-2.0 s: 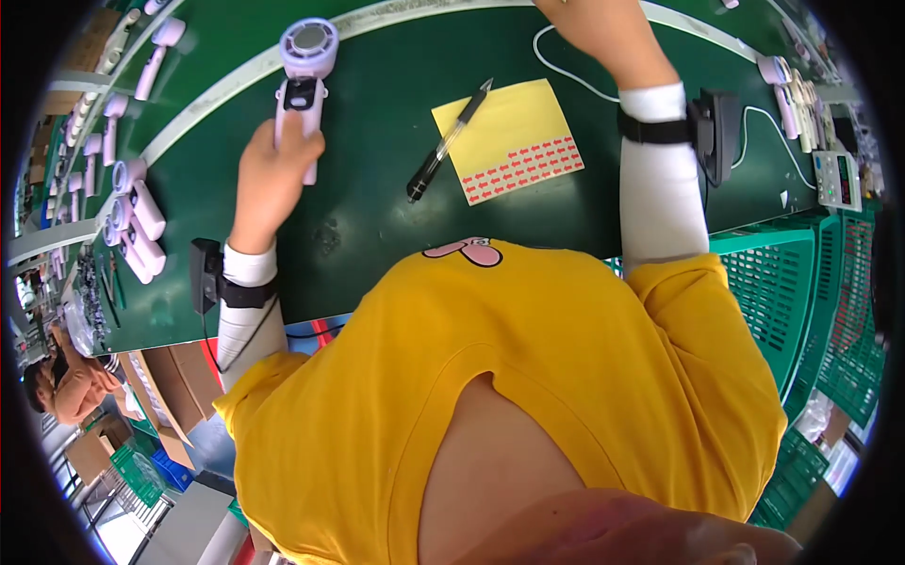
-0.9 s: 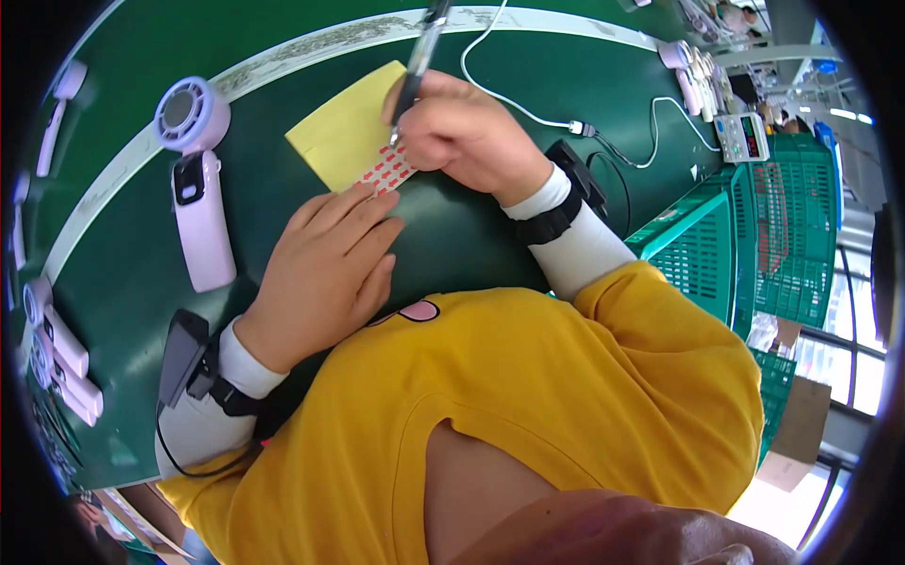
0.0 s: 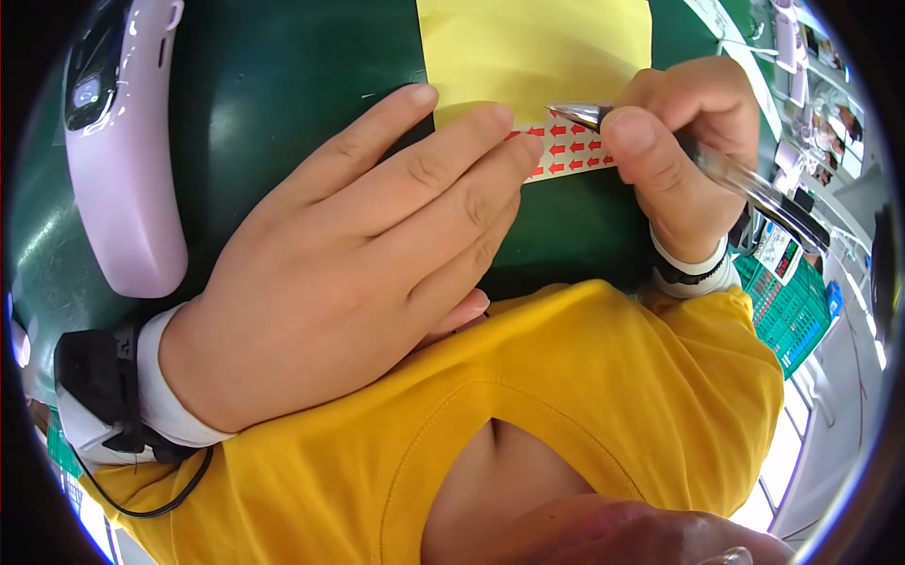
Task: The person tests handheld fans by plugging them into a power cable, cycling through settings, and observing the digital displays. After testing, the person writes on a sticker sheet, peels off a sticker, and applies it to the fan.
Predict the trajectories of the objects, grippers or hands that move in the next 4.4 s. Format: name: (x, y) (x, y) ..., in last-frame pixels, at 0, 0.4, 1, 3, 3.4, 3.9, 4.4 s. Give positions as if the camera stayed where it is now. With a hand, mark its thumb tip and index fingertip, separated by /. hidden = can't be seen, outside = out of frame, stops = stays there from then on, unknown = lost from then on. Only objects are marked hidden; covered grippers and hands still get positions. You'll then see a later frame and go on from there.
left hand: (467, 276)/(492, 181) (467, 252)/(494, 178) (471, 263)/(473, 202) (451, 239)/(475, 194) (458, 247)/(478, 197) (456, 240)/(478, 192) (463, 239)/(485, 196)
right hand: (624, 121)/(666, 118) (621, 109)/(674, 118) (611, 111)/(668, 132) (613, 100)/(666, 127) (607, 111)/(666, 135) (611, 101)/(667, 129) (617, 104)/(670, 130)

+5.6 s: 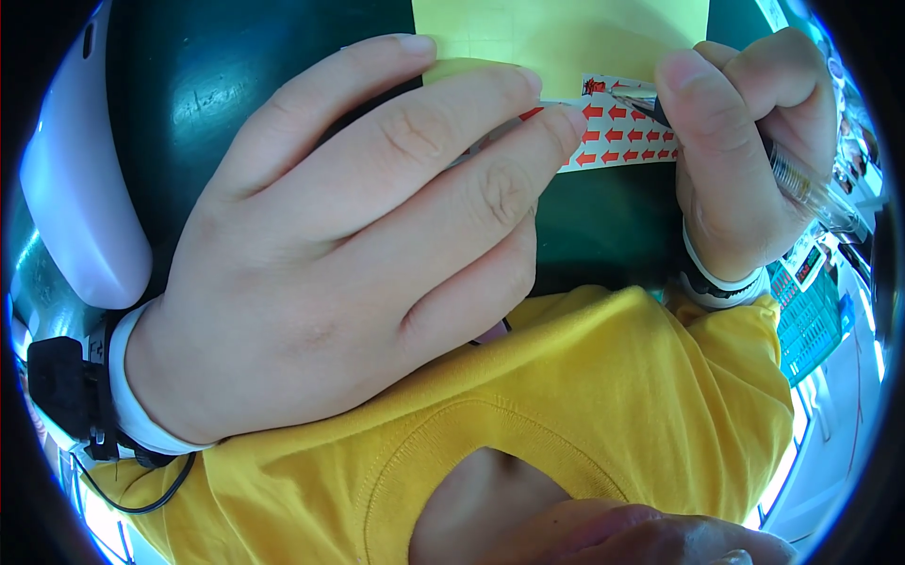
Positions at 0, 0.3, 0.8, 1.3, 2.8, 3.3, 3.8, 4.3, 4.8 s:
black and clear pen: (792, 181) (796, 183) (800, 188) (812, 175) (588, 82) stops
red arrow sticker: (594, 86) (594, 86) (594, 86) (594, 86) (594, 86) (594, 86) (552, 70) (81, 98) (87, 104)
right hand: (673, 69)/(727, 113) (745, 102)/(759, 137) (693, 82)/(746, 101) (708, 68)/(730, 91) (680, 106)/outside (728, 76)/outside (692, 78)/outside unknown

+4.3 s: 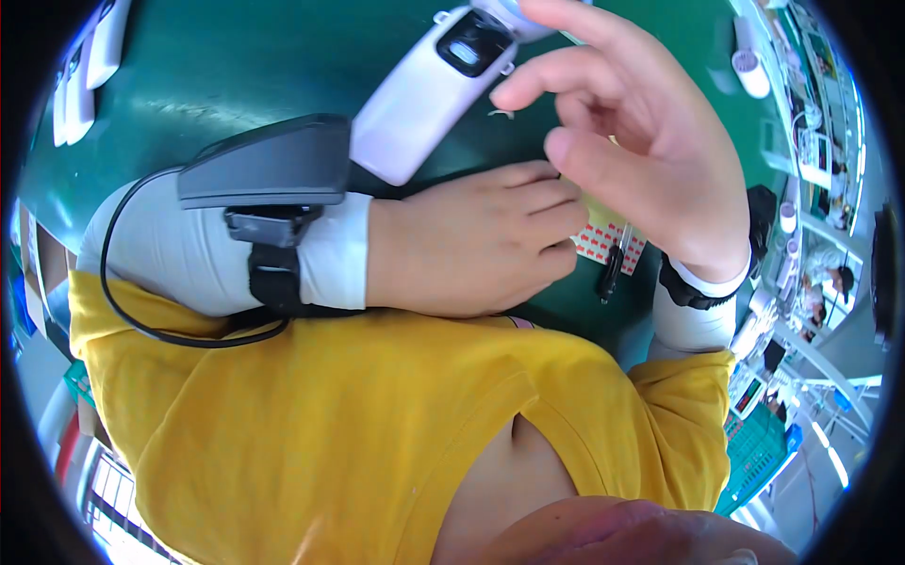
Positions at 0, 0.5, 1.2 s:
red arrow sticker: (501, 113) (439, 90) (423, 81)
left hand: (525, 270)/(556, 247) (530, 261)/(540, 242) (534, 248)/(553, 226)
right hand: (562, 146)/(535, 23) (514, 116)/(451, 16) (559, 69)/outside

